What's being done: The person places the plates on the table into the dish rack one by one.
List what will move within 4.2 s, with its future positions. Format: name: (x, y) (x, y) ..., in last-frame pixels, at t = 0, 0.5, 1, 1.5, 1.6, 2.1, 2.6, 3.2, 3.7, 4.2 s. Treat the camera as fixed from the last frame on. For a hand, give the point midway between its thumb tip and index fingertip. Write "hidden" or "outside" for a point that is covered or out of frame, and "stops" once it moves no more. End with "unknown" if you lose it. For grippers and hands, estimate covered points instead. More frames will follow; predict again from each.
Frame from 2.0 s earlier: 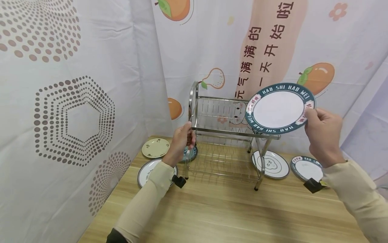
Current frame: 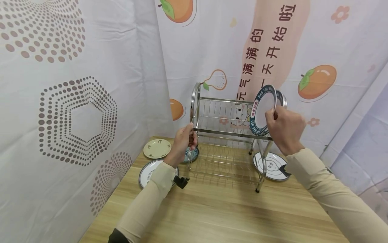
right hand: (277, 116) (273, 118) (272, 119) (272, 120) (272, 121) (273, 125) (275, 124) (295, 130) (311, 142) (324, 158)

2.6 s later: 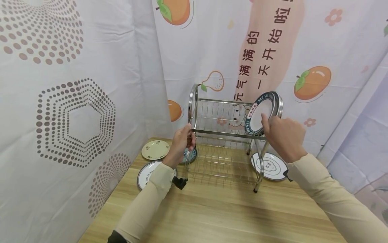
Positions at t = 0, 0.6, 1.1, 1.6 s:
right hand: (272, 124) (290, 129) (307, 141) (319, 157)

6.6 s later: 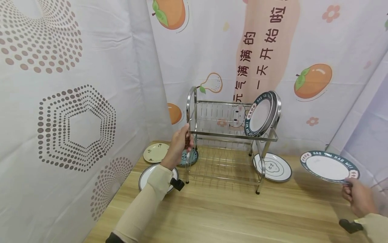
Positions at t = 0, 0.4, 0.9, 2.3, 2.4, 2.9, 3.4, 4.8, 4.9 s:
white plate with teal lettered rim: (329, 167) (331, 163) (331, 154) (332, 137) (333, 135) (331, 127) (330, 118) (299, 110) (296, 111)
right hand: (349, 182) (350, 177) (353, 167) (356, 149) (356, 147) (355, 139) (354, 127) (323, 123) (319, 123)

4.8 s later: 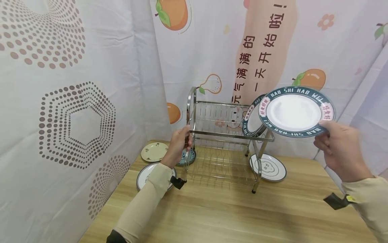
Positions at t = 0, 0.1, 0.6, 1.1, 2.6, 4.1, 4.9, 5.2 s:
white plate with teal lettered rim: (296, 112) (294, 112) (281, 109) (270, 107) (249, 113) (250, 115) stops
right hand: (318, 124) (315, 125) (301, 122) (288, 122) (259, 122) (258, 127) (265, 130) (270, 135)

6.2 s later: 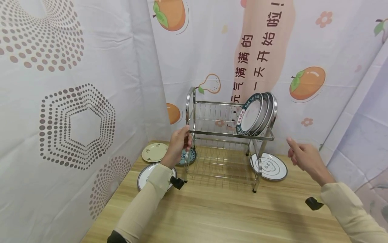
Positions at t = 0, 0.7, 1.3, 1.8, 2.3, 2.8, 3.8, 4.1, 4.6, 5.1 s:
white plate with thin dark rim and central emblem: (269, 167) (269, 167) (269, 167) (269, 167) (269, 167) (269, 166) (271, 168) (273, 168) (277, 168) (281, 168)
right hand: (291, 150) (296, 168) (295, 175) (292, 179) (289, 183) (286, 184) (283, 183) (286, 183) (291, 181) (295, 182)

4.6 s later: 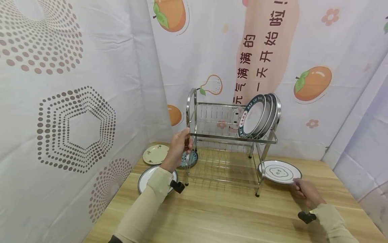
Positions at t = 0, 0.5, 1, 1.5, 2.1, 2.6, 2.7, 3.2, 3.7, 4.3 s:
white plate with thin dark rim and central emblem: (280, 172) (284, 172) (287, 169) (290, 169) (292, 167) (297, 161) (297, 161) (299, 159) (305, 156) (312, 154)
right hand: (296, 185) (300, 186) (304, 183) (309, 184) (313, 182) (319, 179) (320, 179) (324, 178) (331, 175) (337, 169)

